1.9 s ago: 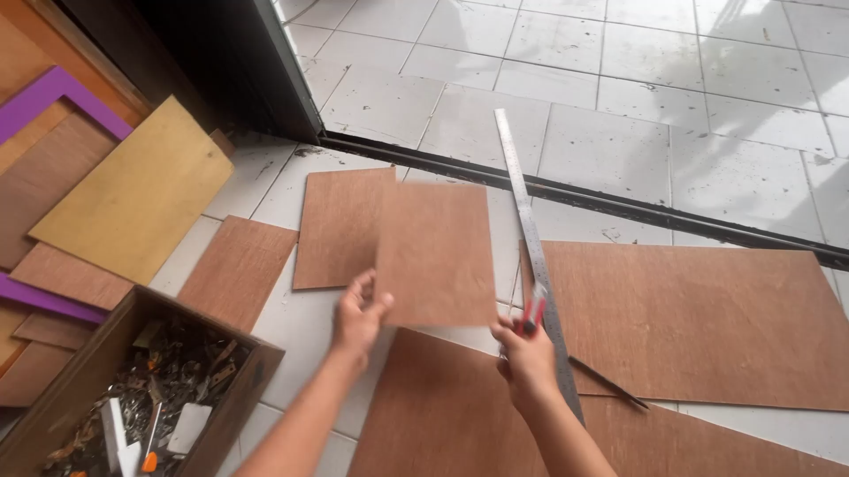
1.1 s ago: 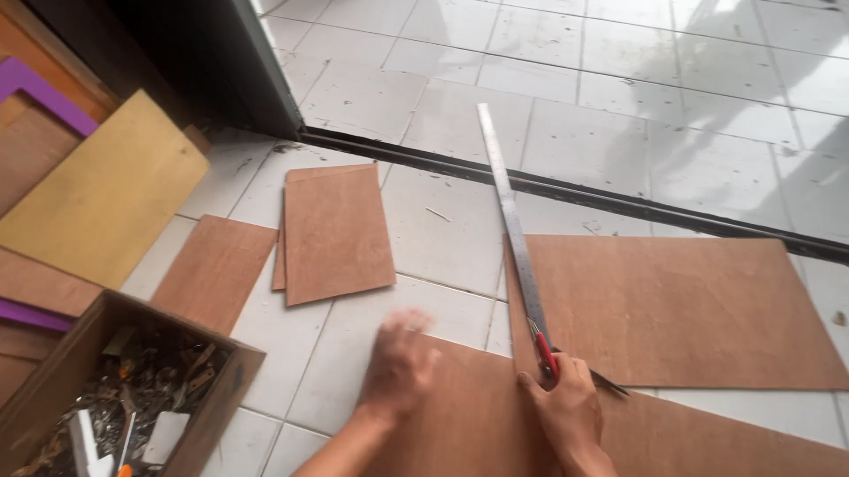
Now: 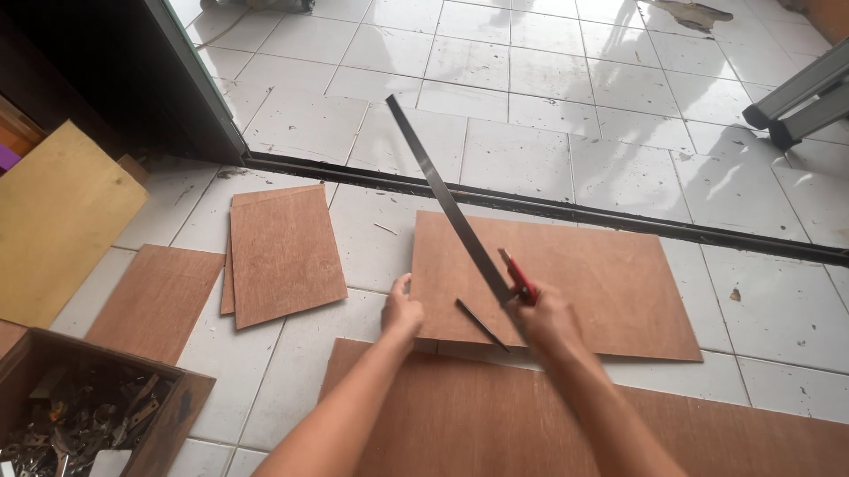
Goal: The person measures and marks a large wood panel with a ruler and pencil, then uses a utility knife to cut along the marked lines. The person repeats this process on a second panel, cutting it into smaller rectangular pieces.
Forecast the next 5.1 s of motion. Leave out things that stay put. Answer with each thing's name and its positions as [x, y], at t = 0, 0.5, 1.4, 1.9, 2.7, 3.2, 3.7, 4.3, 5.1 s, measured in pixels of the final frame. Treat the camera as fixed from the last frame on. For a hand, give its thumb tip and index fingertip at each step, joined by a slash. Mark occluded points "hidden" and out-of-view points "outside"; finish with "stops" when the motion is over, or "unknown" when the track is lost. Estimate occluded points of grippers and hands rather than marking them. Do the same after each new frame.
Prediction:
large plywood panel: [547, 284] [509, 302] stops
long steel ruler: [488, 272] [574, 307] [588, 334] [588, 334] [590, 351] [591, 359] stops
red utility knife: [520, 281] [643, 302] [553, 364] [525, 466] stops
dark pencil: [482, 325] [482, 325] [452, 298] [482, 354] [567, 338] [570, 350] [564, 343] stops
left hand: [414, 311]/[413, 277] [362, 321]/[358, 291] [420, 355]/[412, 352] [486, 368]/[473, 369] [409, 355]/[395, 319] [390, 321]/[349, 334] [381, 322]/[349, 334] [397, 325]/[352, 335] [395, 328]/[354, 330]
right hand: [505, 306]/[504, 301] [622, 305]/[650, 333] [544, 384]/[544, 370] [496, 375]/[496, 370] [546, 355]/[559, 339] [547, 364]/[559, 345] [543, 360]/[553, 345] [544, 362]/[553, 347] [544, 355]/[554, 340]

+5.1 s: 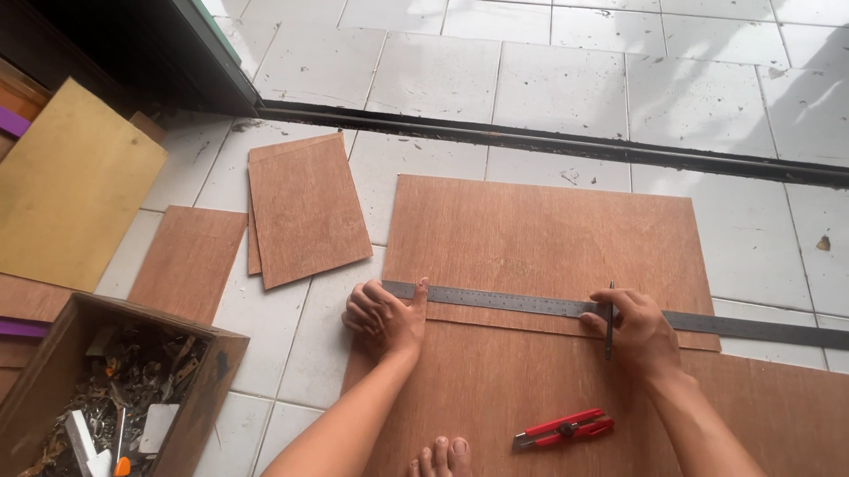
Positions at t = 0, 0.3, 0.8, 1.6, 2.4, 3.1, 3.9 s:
dark pencil: [610, 321] [630, 312] [544, 258] [524, 266] [521, 272] [519, 272] [573, 258]
right hand: [584, 313]/[597, 297] [605, 272]/[590, 281] [535, 237]/[516, 276] [502, 251]/[497, 263] [500, 259]/[506, 284] [498, 260]/[506, 285] [560, 228]/[543, 227]

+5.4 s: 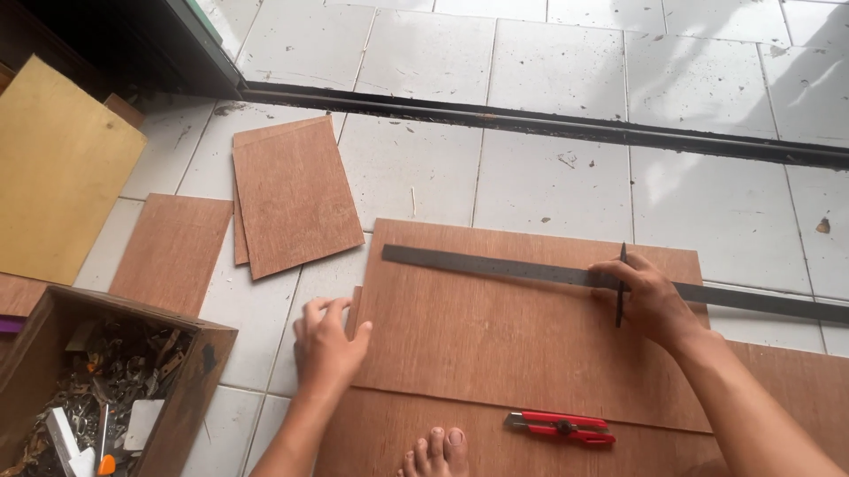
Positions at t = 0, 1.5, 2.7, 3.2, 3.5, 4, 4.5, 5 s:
long steel ruler: [637, 284] [635, 259] [614, 256] stops
dark pencil: [621, 285] [598, 263] [518, 225] [555, 203] [531, 228] [531, 210] [514, 222] [513, 222]
left hand: [367, 329]/[350, 306] [411, 228]/[369, 236] stops
right hand: [605, 289]/[593, 266] [569, 261]/[579, 250] [492, 206]/[484, 220] [529, 180]/[517, 196] [506, 206]/[498, 217] [498, 197]/[495, 219] [488, 215]/[491, 234] [486, 215]/[492, 235]

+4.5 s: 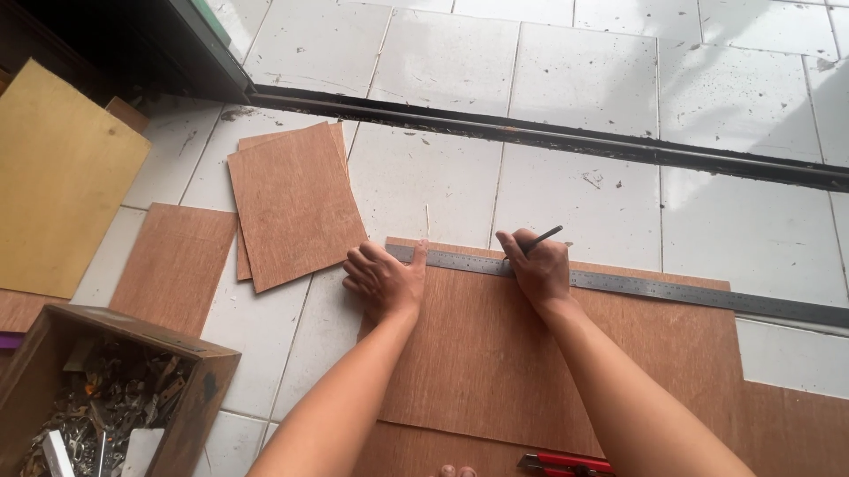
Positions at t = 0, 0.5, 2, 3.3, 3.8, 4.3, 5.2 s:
large plywood panel: [553, 348] [553, 348] [553, 348] [553, 348] [545, 352] [536, 286] [534, 261]
long steel ruler: [642, 288] [642, 288] [642, 288] [669, 298] [645, 286] [678, 253] [470, 272]
dark pencil: [533, 242] [533, 243] [582, 263] [843, 341] [834, 327] [837, 323] [488, 383]
left hand: [424, 247]/[381, 255] [424, 248]/[380, 256] [422, 247]/[382, 256] [424, 244]/[376, 260] [447, 444]/[471, 356] [466, 382]/[469, 298] [458, 308]/[447, 271]
right hand: [506, 235]/[508, 254] [503, 234]/[509, 254] [558, 222]/[547, 224] [790, 329]/[792, 307] [779, 320]/[781, 315] [775, 294]/[775, 306] [476, 344]/[483, 320]

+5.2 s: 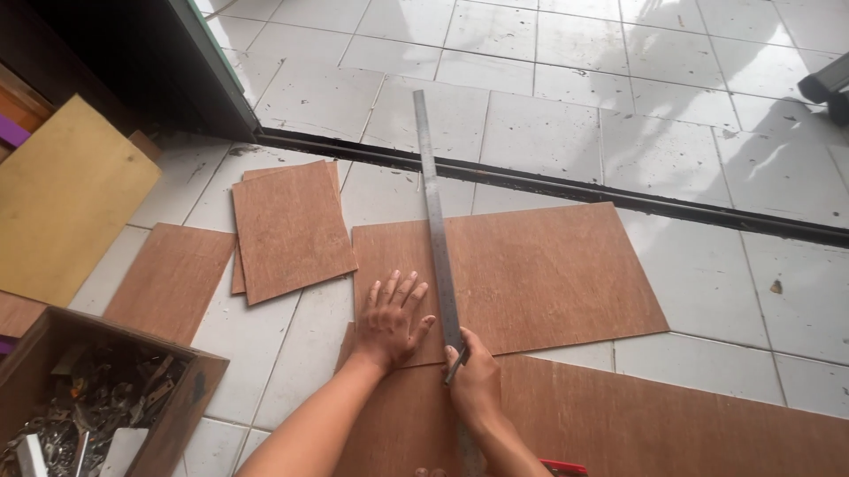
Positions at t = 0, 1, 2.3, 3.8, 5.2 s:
long steel ruler: [444, 285] [451, 310] [453, 266] [456, 273] [454, 265]
red utility knife: [554, 468] [535, 399] [474, 400] [481, 399] [502, 253]
dark pencil: [456, 364] [575, 300] stops
left hand: [433, 318]/[425, 286] [445, 346]/[430, 298] [453, 267]/[448, 231] [455, 262]/[447, 227] [458, 297]/[447, 232]
right hand: [449, 348]/[455, 329] [531, 419]/[537, 425] [467, 399]/[475, 374] [468, 410]/[478, 388] [487, 258]/[490, 259]

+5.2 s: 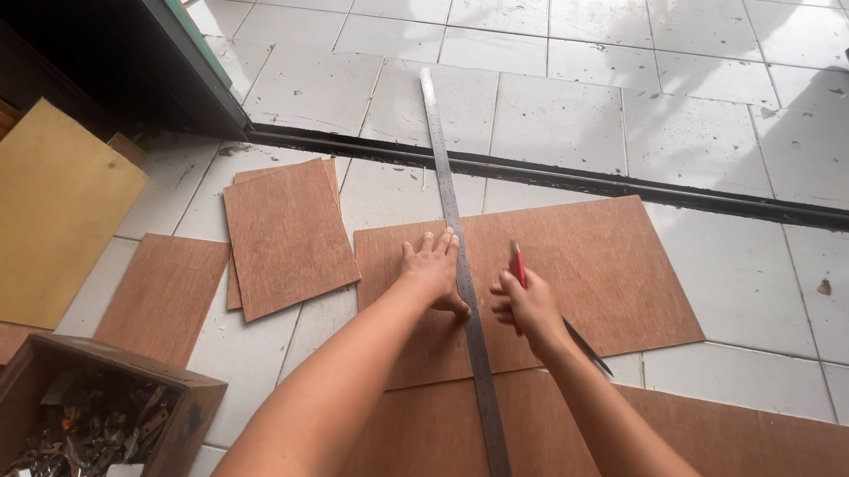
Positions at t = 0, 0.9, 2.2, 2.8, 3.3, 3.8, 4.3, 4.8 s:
long steel ruler: [464, 281] [463, 279] [464, 291] [463, 292] [461, 304] [443, 293] [441, 280] [441, 281]
red utility knife: [519, 269] [470, 232] [488, 351] [498, 408] [531, 419] [487, 271] [462, 238] [463, 235]
left hand: [469, 317]/[455, 242] [470, 318]/[456, 241] [470, 324]/[453, 247] [472, 328]/[454, 244] [474, 364]/[478, 304] [448, 391]/[456, 338] stops
right hand: [501, 273]/[504, 272] [460, 255]/[480, 247] [484, 366]/[500, 369] [493, 425]/[506, 438] [524, 435]/[524, 450] [474, 281]/[479, 287] [460, 246]/[467, 255] [464, 246]/[471, 252]

